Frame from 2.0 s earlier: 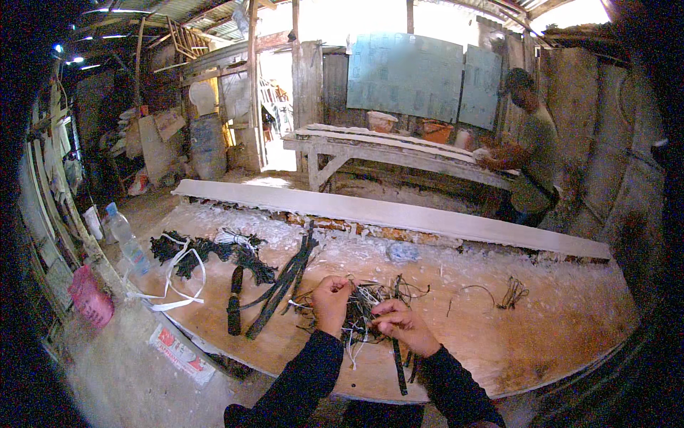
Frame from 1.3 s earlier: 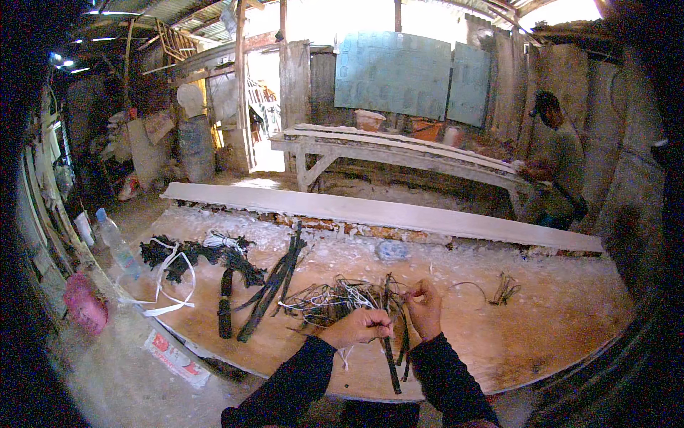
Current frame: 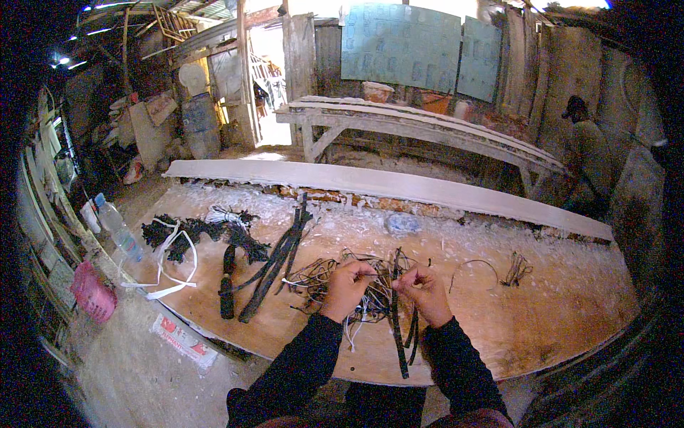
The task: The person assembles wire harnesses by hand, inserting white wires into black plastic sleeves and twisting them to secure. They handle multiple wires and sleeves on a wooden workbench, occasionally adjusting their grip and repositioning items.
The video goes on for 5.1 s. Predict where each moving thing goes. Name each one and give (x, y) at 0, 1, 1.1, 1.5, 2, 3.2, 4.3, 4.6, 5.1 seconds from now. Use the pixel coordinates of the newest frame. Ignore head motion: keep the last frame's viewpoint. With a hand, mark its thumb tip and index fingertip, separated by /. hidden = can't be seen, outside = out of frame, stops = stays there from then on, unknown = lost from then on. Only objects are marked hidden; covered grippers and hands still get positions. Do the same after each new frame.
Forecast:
flat black plastic strip: hidden hidden hidden hidden hidden hidden hidden (402, 258) (393, 247)
thin dark wire: (385, 278) (383, 264) (379, 265) (361, 274) (364, 278) hidden hidden hidden hidden
left hand: (376, 276)/(374, 274) (362, 263)/(362, 264) (356, 258)/(356, 262) (340, 251)/(341, 256) (344, 253)/(338, 260) (389, 274)/(400, 269) (396, 279)/(401, 276) (401, 269)/(406, 266) (375, 236)/(379, 232)
right hand: (399, 287)/(406, 288) (407, 273)/(409, 274) (402, 277)/(403, 279) (380, 297)/(383, 298) (386, 300)/(385, 295) (608, 341)/(583, 266) (603, 356)/(577, 278) (596, 361)/(560, 288) (511, 321)/(504, 268)

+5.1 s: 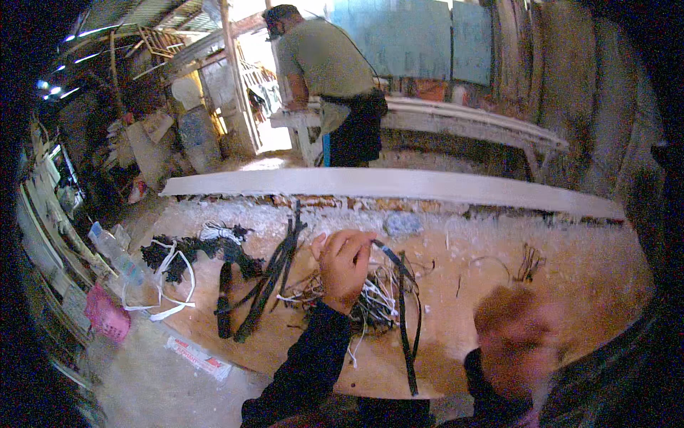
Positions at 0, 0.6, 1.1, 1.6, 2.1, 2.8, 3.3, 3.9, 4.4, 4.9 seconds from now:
flat black plastic strip: (389, 255) (389, 255) (420, 234) (423, 212) (436, 237) (428, 239) (402, 239) (398, 241) (383, 244) (383, 241)
left hand: (368, 244)/(372, 239) (357, 239)/(358, 234) (357, 245)/(358, 241) (404, 269)/(403, 265) (414, 280)/(415, 278) (420, 281)/(418, 285) (406, 269)/(412, 272) stops
right hand: (517, 348)/(510, 287) (427, 268)/(420, 284) (489, 240)/(477, 228) (435, 264)/(434, 264) (424, 271)/(426, 271) (422, 271)/(425, 271) (417, 276)/(419, 268) (414, 284)/(413, 277) (422, 274)/(422, 271) (417, 276)/(415, 270)

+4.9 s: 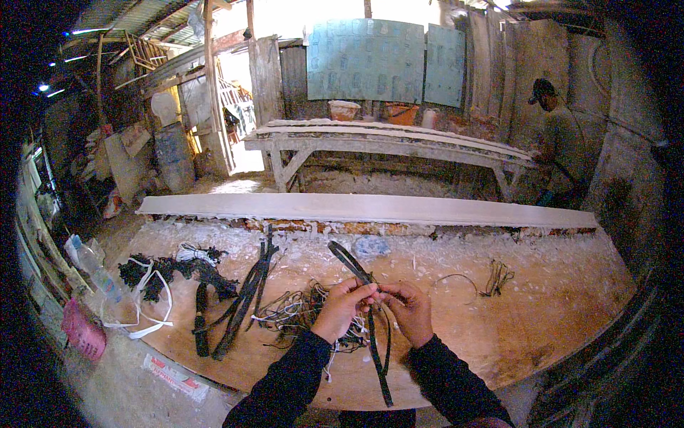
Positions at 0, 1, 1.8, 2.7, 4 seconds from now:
flat black plastic strip: (351, 263) (369, 261) (383, 260) (396, 270) (389, 279)
left hand: (371, 286)/(374, 289) (376, 291)/(371, 291) (376, 292)/(373, 291) (375, 294)/(368, 289) (380, 296)/(369, 277)

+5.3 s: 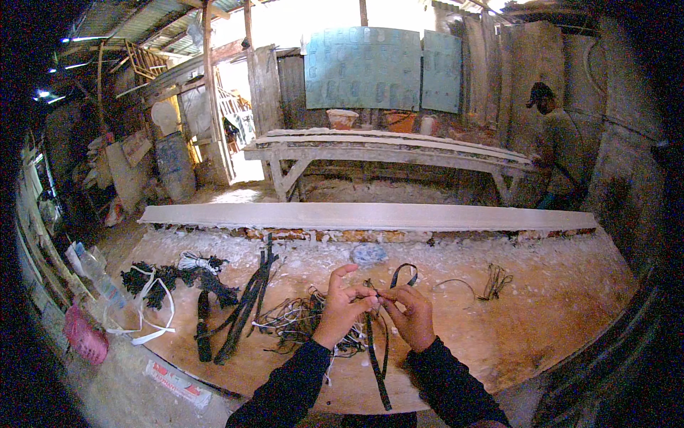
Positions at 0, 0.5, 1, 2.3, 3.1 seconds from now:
flat black plastic strip: (403, 276) (403, 279) (395, 279) (380, 288) (383, 285)
left hand: (375, 298)/(355, 269) (376, 300)/(369, 277) (378, 303)/(373, 288) (377, 298)/(379, 291) (381, 299)/(384, 294)

